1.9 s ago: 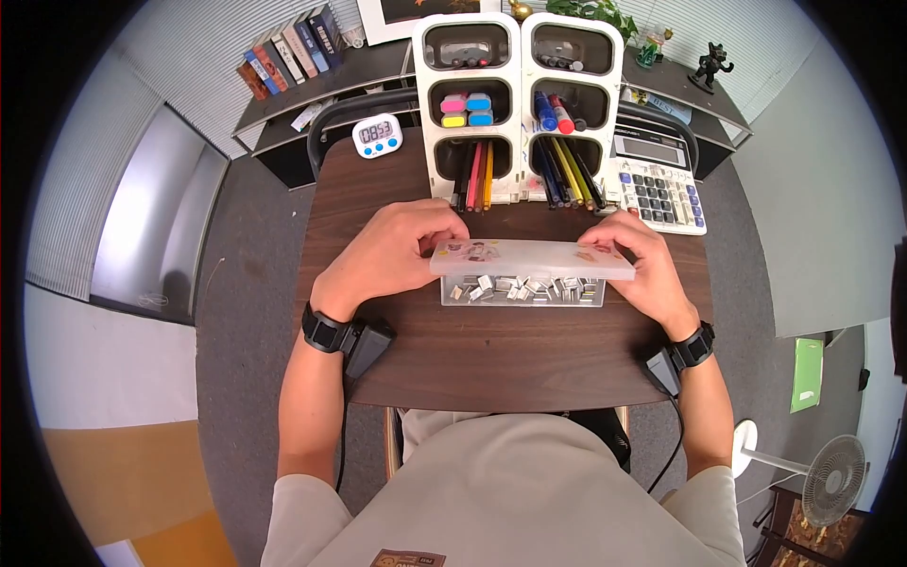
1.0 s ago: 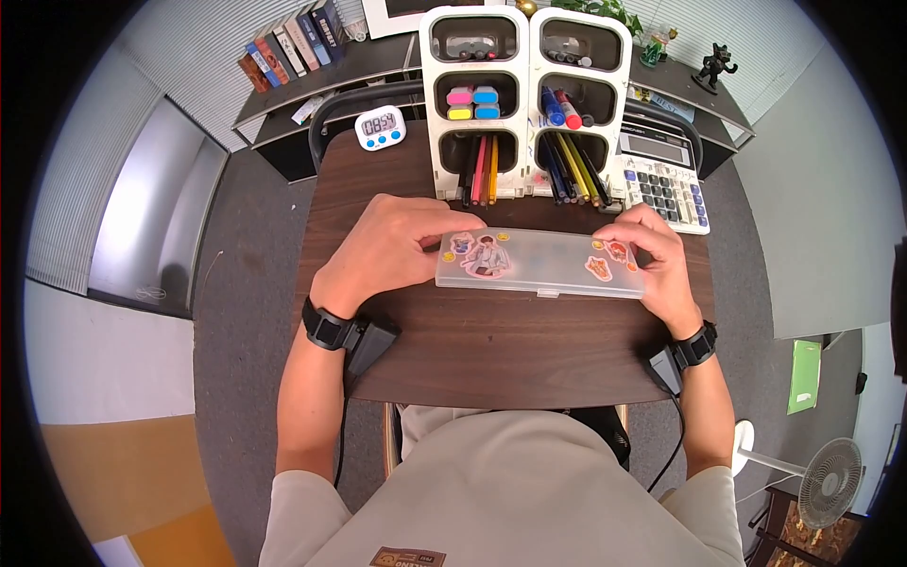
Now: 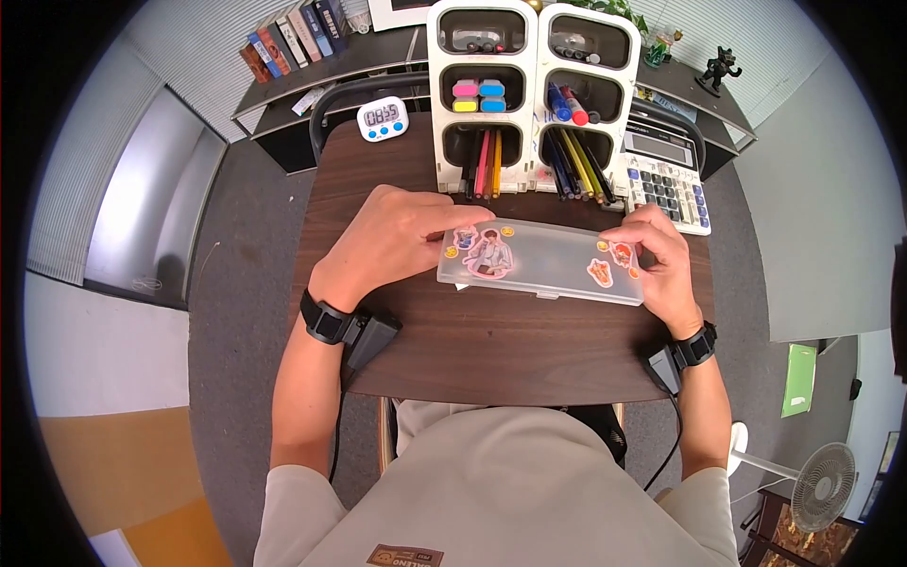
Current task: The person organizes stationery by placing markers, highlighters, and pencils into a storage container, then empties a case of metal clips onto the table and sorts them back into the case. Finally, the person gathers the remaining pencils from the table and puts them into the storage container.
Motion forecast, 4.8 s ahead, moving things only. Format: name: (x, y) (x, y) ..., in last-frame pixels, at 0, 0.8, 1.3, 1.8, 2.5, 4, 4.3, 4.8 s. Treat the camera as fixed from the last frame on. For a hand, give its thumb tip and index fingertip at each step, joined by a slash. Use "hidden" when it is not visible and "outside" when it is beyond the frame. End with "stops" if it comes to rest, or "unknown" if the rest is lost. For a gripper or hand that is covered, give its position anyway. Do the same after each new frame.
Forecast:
pile of small metal clips: hidden hidden (539, 267) (521, 261) (511, 263) (460, 298) stops
right hand: (603, 257)/(602, 235) (604, 252)/(603, 232) (609, 246)/(606, 217) (656, 282)/(657, 259) (569, 307)/(543, 261) (490, 311)/(455, 262) (495, 317)/(457, 275) (507, 315)/(468, 272)

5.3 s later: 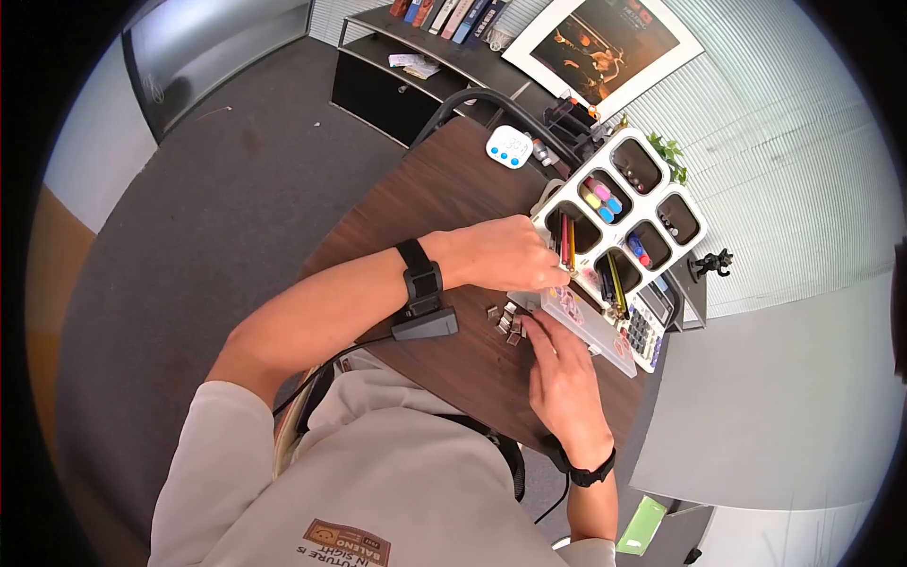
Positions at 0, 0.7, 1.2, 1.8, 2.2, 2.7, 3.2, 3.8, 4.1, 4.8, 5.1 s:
pile of small metal clips: (507, 322) (512, 322) (510, 322) (525, 330) (525, 331) stops
right hand: (543, 365)/(531, 317) (547, 350)/(532, 305) (549, 356)/(533, 312) (577, 372)/(576, 328) (582, 369)/(583, 338) (587, 373)/(592, 345) (590, 368)/(592, 346) (579, 357)/(575, 339) (577, 354)/(575, 335) (573, 357)/(566, 335) (574, 361)/(562, 341)

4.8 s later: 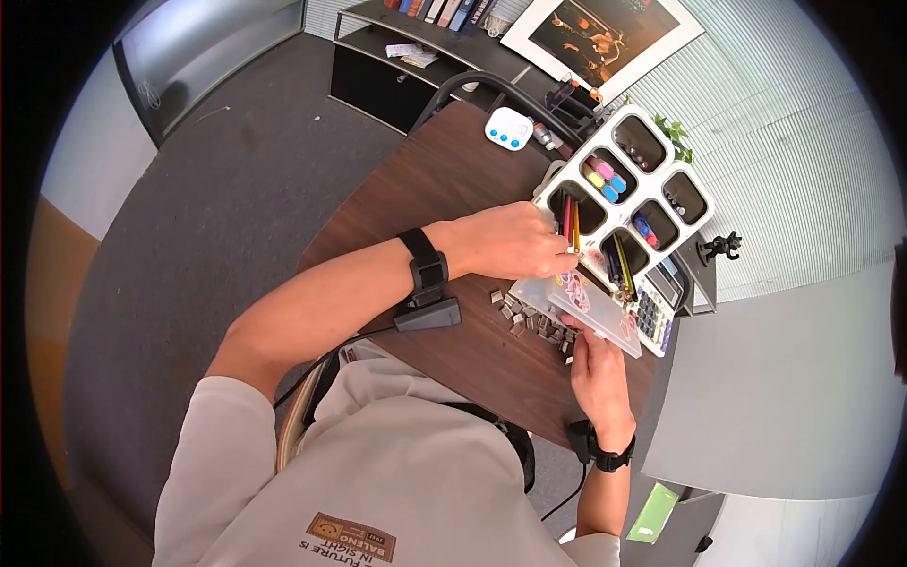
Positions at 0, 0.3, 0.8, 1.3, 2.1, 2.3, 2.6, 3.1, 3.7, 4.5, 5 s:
translucent plastic case with stickers: (580, 308) (580, 307) (583, 311) (582, 312) (583, 311) (584, 314) (585, 313) (608, 356) (566, 328) (586, 361) (648, 371)
pile of small metal clips: (536, 320) (535, 320) (532, 316) (531, 317) (529, 316) (530, 317) (529, 316) (526, 354) stops
left hand: (548, 259)/(558, 256) (548, 259)/(561, 255) (552, 264)/(558, 259) (554, 265)/(552, 261) (553, 263)/(567, 259) (555, 262)/(571, 259) (558, 262)/(574, 258) (576, 305)/(563, 290) (552, 301)/(489, 294) (529, 285)/(508, 281) (535, 368)/(597, 328)
right hand: (581, 342)/(573, 319) (581, 346)/(569, 326) (568, 338)/(566, 323) (565, 336)/(567, 318) (560, 336)/(562, 319) (558, 337)/(563, 324) (558, 342)/(562, 321) (685, 428)/(674, 411) (615, 351)/(601, 370) (638, 376)/(624, 384) (676, 403)/(662, 407)

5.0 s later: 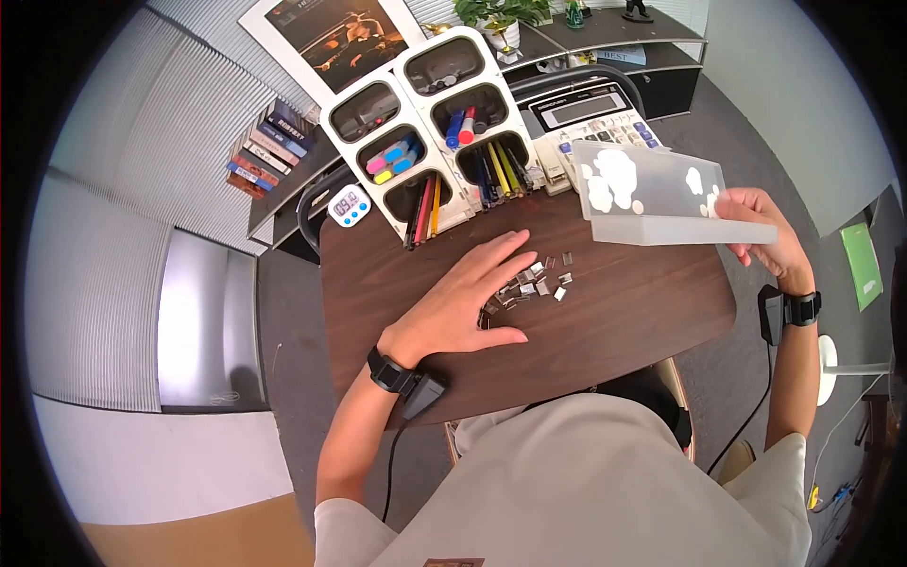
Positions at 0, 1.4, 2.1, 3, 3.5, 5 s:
translucent plastic case with stickers: (658, 201) (505, 277) (493, 251) stops
small metal clip: hidden hidden hidden hidden (545, 298) (534, 246)
left hand: (522, 340)/(534, 251) (437, 319)/(434, 313) (420, 261)/(412, 275) (456, 310)/(439, 308) (454, 310)/(447, 307) (434, 295)/(423, 298)
right hand: (718, 200)/(712, 218) (561, 240)/(565, 256) (537, 200)/(543, 213) (568, 296)/(555, 280) (554, 299)/(552, 288) (564, 298)/(552, 290)

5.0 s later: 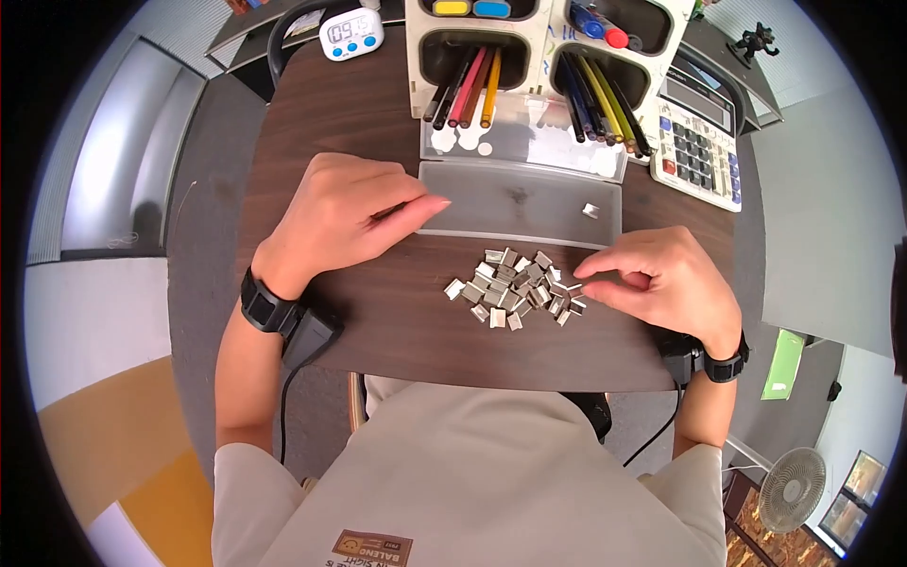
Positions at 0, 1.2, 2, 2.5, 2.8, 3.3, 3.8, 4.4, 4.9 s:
small metal clip: hidden hidden (575, 285) (591, 297) (589, 297) (583, 284) (582, 283) (582, 290) (584, 290)
small metal clip: hidden (579, 306) (580, 300) (592, 338) stops
right hand: (597, 292)/(590, 275) (592, 299)/(588, 289) (595, 293)/(587, 279) (594, 286)/(589, 274) (606, 307)/(594, 287) (601, 290)/(598, 275) stops

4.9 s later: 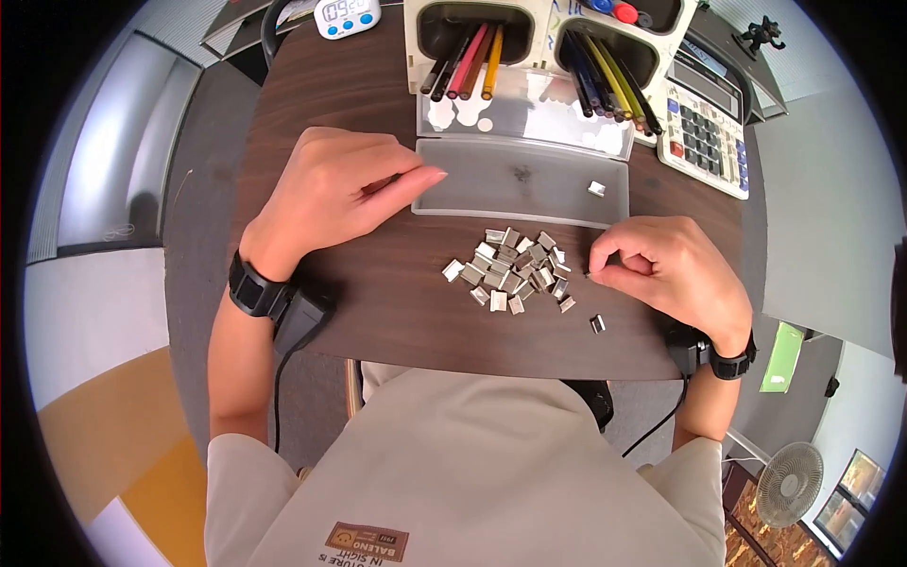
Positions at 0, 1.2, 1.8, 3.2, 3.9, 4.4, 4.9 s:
small metal clip: (590, 274) (591, 253) (590, 242) (580, 186) stops
small metal clip: (598, 323) (598, 323) (598, 323) (587, 313) (586, 275) (606, 193) (608, 199)
right hand: (606, 274)/(607, 262) (615, 263)/(607, 238) (612, 256)/(607, 241) (603, 316)/(603, 301) (604, 277)/(597, 259) (627, 199)/(621, 175) (629, 200)/(608, 180)

